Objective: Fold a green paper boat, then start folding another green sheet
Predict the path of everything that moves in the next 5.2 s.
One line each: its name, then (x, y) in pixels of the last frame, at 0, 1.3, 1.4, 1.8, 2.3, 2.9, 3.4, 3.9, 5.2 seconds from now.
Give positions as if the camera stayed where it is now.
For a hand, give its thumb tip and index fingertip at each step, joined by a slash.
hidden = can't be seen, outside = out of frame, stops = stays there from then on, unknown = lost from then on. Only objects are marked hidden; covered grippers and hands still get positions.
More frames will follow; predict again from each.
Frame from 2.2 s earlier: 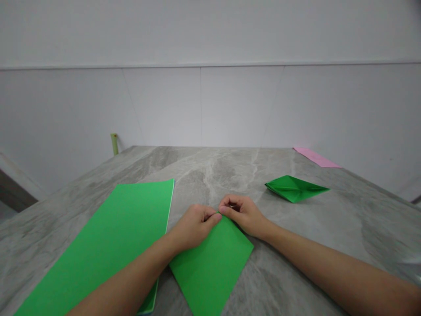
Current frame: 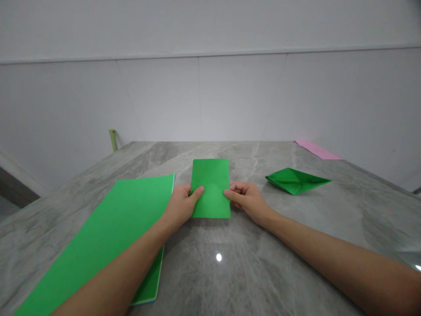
small folded green paper sheet: (211, 188) (213, 217) (215, 219) (221, 243) (224, 265) (199, 187) (210, 233) (216, 227) (220, 214)
left hand: (208, 188)/(205, 200) (209, 188)/(203, 206) (210, 190)/(202, 207) (200, 180)/(201, 201) (218, 204)/(200, 215) (178, 170)/(174, 182) (210, 199)/(206, 211) (214, 194)/(212, 203) (205, 182)/(203, 193)
right hand: (223, 191)/(230, 198) (230, 186)/(240, 201) (230, 184)/(241, 201) (225, 199)/(239, 214) (221, 223)/(242, 230) (235, 182)/(229, 192) (222, 212)/(218, 206) (223, 196)/(222, 192) (226, 194)/(233, 207)

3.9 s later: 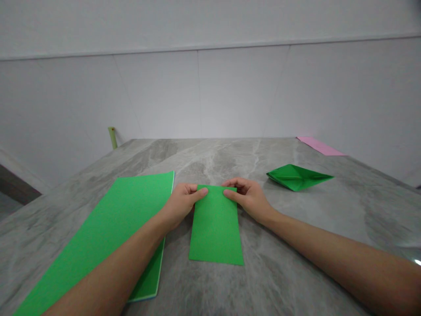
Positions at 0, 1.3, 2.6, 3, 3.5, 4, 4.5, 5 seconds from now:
small folded green paper sheet: (216, 224) (220, 211) (220, 212) (223, 211) (227, 225) stops
left hand: (214, 191)/(212, 200) (204, 179)/(203, 190) (193, 174)/(194, 181) (204, 182)/(204, 191) (206, 205)/(205, 194) (207, 212)/(205, 193) (204, 215)/(204, 193) (205, 216)/(206, 194)
right hand: (223, 193)/(222, 189) (226, 191)/(233, 204) (228, 192)/(237, 206) (226, 191)/(226, 199) (230, 204)/(211, 193) (232, 215)/(207, 203) (230, 216)/(206, 206) (229, 217)/(206, 209)

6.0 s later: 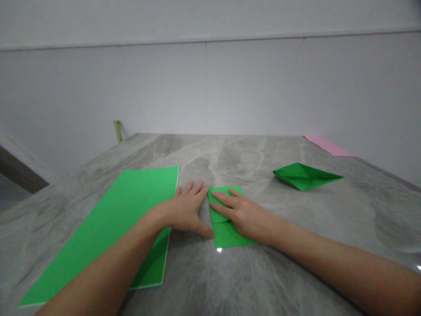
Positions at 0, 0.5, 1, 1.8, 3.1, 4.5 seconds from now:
left hand: (213, 238)/(209, 186) (214, 239)/(209, 187) (214, 238)/(211, 189) (215, 240)/(208, 188) (218, 226)/(211, 189) (217, 225)/(210, 188)
right hand: (228, 215)/(210, 207) (227, 215)/(209, 208) (228, 216)/(209, 207) (225, 216)/(208, 208) (220, 216)/(209, 214) (248, 227)/(237, 226)

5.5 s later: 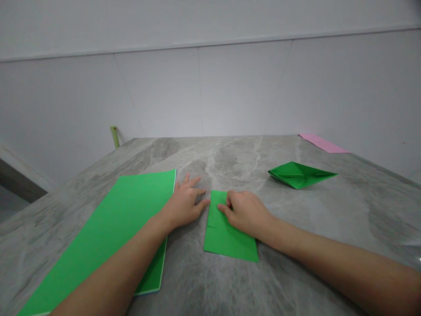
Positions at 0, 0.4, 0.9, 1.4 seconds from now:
small folded green paper sheet: (228, 227) (223, 214) (219, 228) (222, 209)
left hand: (209, 201)/(208, 194) (210, 188)/(207, 196) (211, 188)/(206, 201) (215, 185)/(210, 192)
right hand: (220, 204)/(229, 208) (217, 194)/(220, 183) (215, 195)/(218, 188) (216, 193)/(218, 179)

